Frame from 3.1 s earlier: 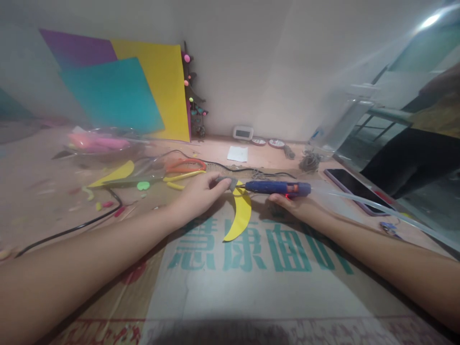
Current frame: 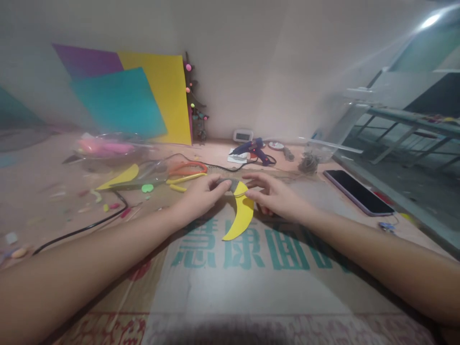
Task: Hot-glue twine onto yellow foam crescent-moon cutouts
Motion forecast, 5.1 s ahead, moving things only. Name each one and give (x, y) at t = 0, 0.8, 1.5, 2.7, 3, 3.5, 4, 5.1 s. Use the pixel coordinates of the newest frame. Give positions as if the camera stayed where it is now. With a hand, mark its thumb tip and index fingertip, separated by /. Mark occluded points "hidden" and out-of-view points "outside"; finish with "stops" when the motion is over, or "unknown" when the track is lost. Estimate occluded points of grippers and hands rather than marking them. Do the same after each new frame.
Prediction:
yellow foam crescent with gray tip: (244, 211) (244, 217) (246, 222) (256, 219) (256, 219) (256, 212) (258, 211) (258, 221)
left hand: (231, 181)/(224, 193) (236, 188)/(226, 200) (238, 192)/(227, 204) (240, 196)/(236, 197) (239, 193)/(238, 198) (234, 182)/(230, 198) (233, 181)/(228, 198) (238, 189)/(233, 199)
right hand: (245, 190)/(242, 176) (251, 188)/(250, 190) (250, 189)/(249, 191) (248, 194)/(252, 205) (247, 193)/(254, 204) (248, 191)/(259, 202) (249, 190)/(259, 201) (244, 198)/(250, 207)

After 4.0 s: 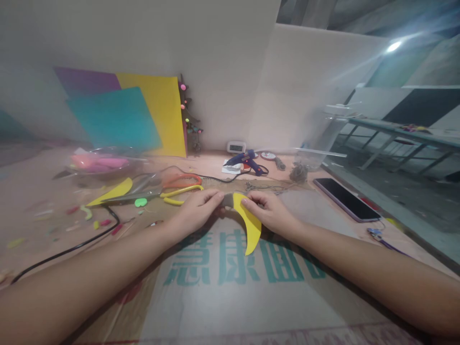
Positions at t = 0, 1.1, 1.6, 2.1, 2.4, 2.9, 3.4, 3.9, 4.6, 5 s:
yellow foam crescent with gray tip: (252, 222) (252, 233) (251, 230) (253, 222) (252, 227) (254, 218) (253, 223) stops
left hand: (227, 194)/(222, 211) (232, 201)/(227, 211) (228, 195)/(221, 208) (232, 202)/(224, 210) (233, 205)/(230, 209) (226, 192)/(223, 211) (230, 202)/(223, 210) (230, 201)/(221, 209) (228, 200)/(221, 209) (227, 196)/(220, 210)
right hand: (242, 201)/(252, 212) (238, 210)/(243, 219) (239, 208)/(246, 218) (242, 200)/(250, 211) (242, 201)/(246, 211) (245, 195)/(250, 206) stops

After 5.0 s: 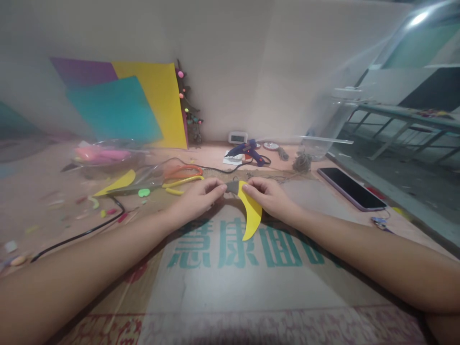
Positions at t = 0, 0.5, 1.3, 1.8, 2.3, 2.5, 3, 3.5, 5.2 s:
yellow foam crescent with gray tip: (252, 210) (252, 210) (246, 178) (239, 172) (240, 162) (247, 166) (229, 153) (235, 159) (242, 172)
piece of brown twine: hidden hidden hidden (241, 185) (244, 190) (242, 189) (237, 186) hidden (248, 196)
left hand: (227, 186)/(221, 199) (227, 184)/(220, 200) (216, 170)/(222, 191) (225, 180)/(219, 191) (227, 184)/(225, 185) (227, 187)/(227, 187) (221, 174)/(215, 186) (223, 178)/(217, 188) (227, 187)/(221, 196)
right hand: (242, 187)/(248, 197) (242, 188)/(248, 198) (253, 180)/(244, 182) (247, 193)/(241, 185) (249, 178)/(248, 160) (245, 184)/(243, 189) (239, 197)/(235, 186) unknown

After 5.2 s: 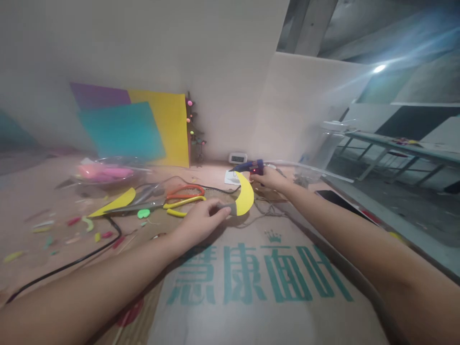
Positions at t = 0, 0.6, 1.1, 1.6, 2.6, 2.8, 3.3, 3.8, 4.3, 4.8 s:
blue hot glue gun: (249, 167) (278, 191) (273, 214) stops
right hand: (251, 178)/(254, 178) (270, 202)/(266, 204) (266, 221)/(267, 220) (266, 220)/(264, 220) unknown

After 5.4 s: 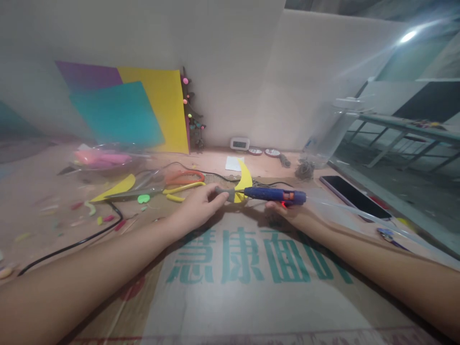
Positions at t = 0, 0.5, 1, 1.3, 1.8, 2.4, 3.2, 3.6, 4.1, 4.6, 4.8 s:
blue hot glue gun: (274, 196) (273, 195) (276, 189) (277, 186) (276, 187) (273, 191) (273, 191) (273, 191) (273, 191) (276, 190) (278, 188)

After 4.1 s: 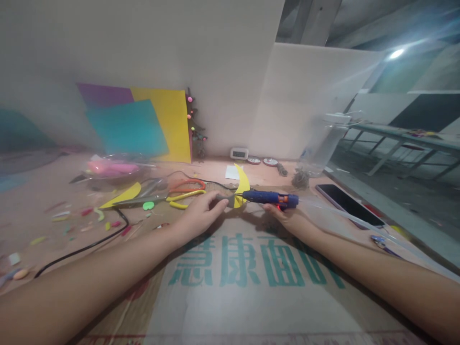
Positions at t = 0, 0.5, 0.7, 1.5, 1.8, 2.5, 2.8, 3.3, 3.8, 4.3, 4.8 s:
yellow foam crescent with gray tip: (243, 183) (246, 183) (243, 180) (245, 181) (245, 181) (245, 181) (245, 181) (245, 182) (247, 192) stops
blue hot glue gun: (270, 198) (272, 197) (273, 196) (272, 197) (271, 198) (271, 198) (271, 198) (271, 197) (285, 172) (279, 154) (245, 164)
right hand: (265, 204)/(268, 205) (266, 202)/(269, 208) (267, 201)/(270, 208) (266, 202)/(268, 209) (264, 202)/(267, 208) (263, 202)/(264, 203) (263, 202)/(265, 204) (263, 202)/(266, 205) (283, 176)/(278, 189) (277, 160)/(274, 170) (245, 172)/(252, 177)

